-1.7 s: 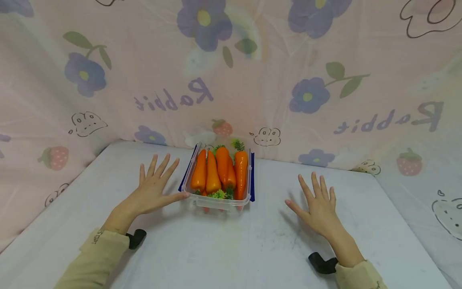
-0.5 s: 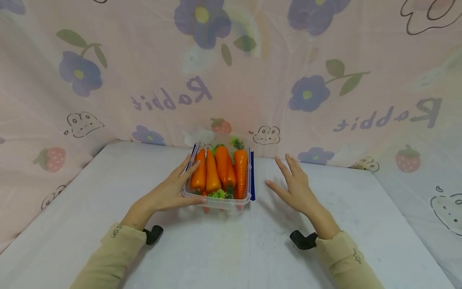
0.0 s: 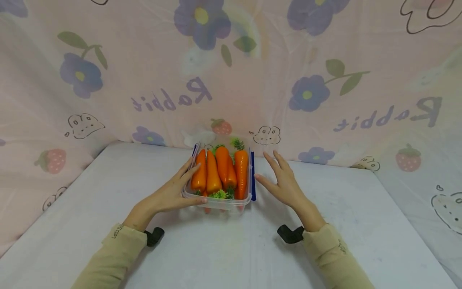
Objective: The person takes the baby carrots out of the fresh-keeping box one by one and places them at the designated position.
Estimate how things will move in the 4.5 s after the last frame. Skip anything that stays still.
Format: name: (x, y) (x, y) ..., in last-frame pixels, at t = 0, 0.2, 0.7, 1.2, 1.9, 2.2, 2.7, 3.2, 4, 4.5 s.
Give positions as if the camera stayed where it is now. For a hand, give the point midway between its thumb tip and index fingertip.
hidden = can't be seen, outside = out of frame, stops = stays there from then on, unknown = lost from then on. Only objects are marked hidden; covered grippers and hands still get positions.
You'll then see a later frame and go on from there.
orange toy carrot with green top: (241, 171) (241, 171) (241, 171) (241, 171) (239, 167) (238, 167) (238, 169) (235, 171) (237, 166) (248, 154)
right hand: (262, 166) (257, 164) (243, 162) (234, 160) (237, 161) (236, 164) (235, 166) (230, 170) (233, 160) (245, 145)

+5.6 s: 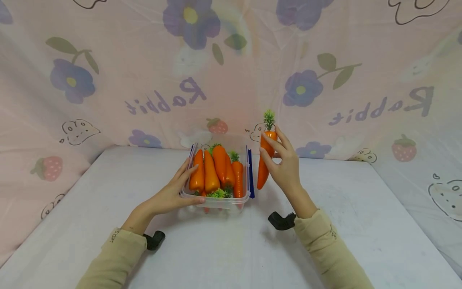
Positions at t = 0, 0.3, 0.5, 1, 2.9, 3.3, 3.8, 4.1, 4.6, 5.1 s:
orange toy carrot with green top: (266, 156) (269, 162) (270, 167) (272, 175) (268, 180) stops
right hand: (265, 142) (268, 148) (269, 152) (271, 163) (269, 167) (264, 159) (252, 151) (246, 151) (232, 151) (220, 154)

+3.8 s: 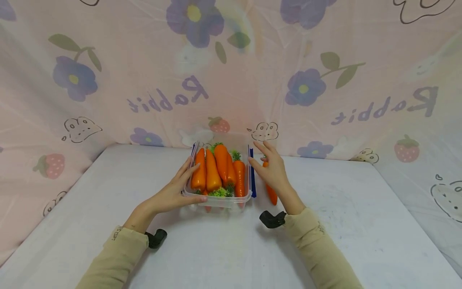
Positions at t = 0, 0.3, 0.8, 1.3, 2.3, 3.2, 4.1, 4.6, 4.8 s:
orange toy carrot with green top: (222, 162) (222, 162) (222, 162) (222, 162) (222, 159) (224, 154) (238, 151) (251, 154) (257, 156)
right hand: (254, 151) (248, 150) (234, 150) (222, 153) (219, 161) (222, 159) (237, 157) (250, 160) (257, 161)

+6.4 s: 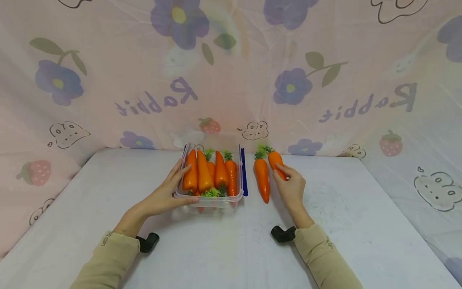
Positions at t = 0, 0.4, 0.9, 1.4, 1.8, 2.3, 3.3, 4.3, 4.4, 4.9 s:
right hand: (279, 168) (277, 172) (275, 177) (275, 169) (269, 162) (257, 158) (230, 158) (206, 173) (205, 175) (201, 184)

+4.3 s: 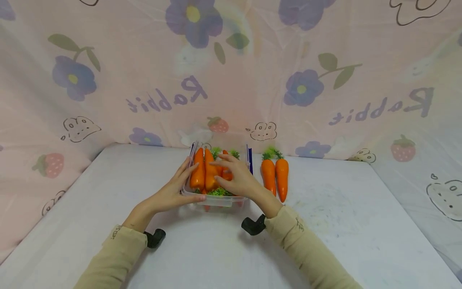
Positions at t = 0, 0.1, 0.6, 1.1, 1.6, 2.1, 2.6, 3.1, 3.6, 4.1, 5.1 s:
orange toy carrot with green top: (211, 173) (211, 173) (211, 173) (211, 173) (212, 173) (212, 172) (215, 159) (224, 152) (232, 155) (242, 156) (270, 159)
right hand: (214, 172) (213, 173) (209, 183) (212, 184) (211, 185) (210, 187) (210, 178) (218, 168) (227, 159) (235, 156) (262, 155)

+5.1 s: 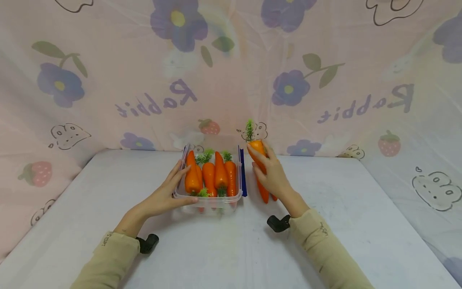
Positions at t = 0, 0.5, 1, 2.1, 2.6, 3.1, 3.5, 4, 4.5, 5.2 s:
orange toy carrot with green top: (260, 158) (270, 161) (276, 162) (282, 172) (281, 173) stops
right hand: (253, 155) (264, 156) (275, 156) (287, 161) (289, 165) (288, 159) (283, 152) (270, 147) (254, 148) (230, 151)

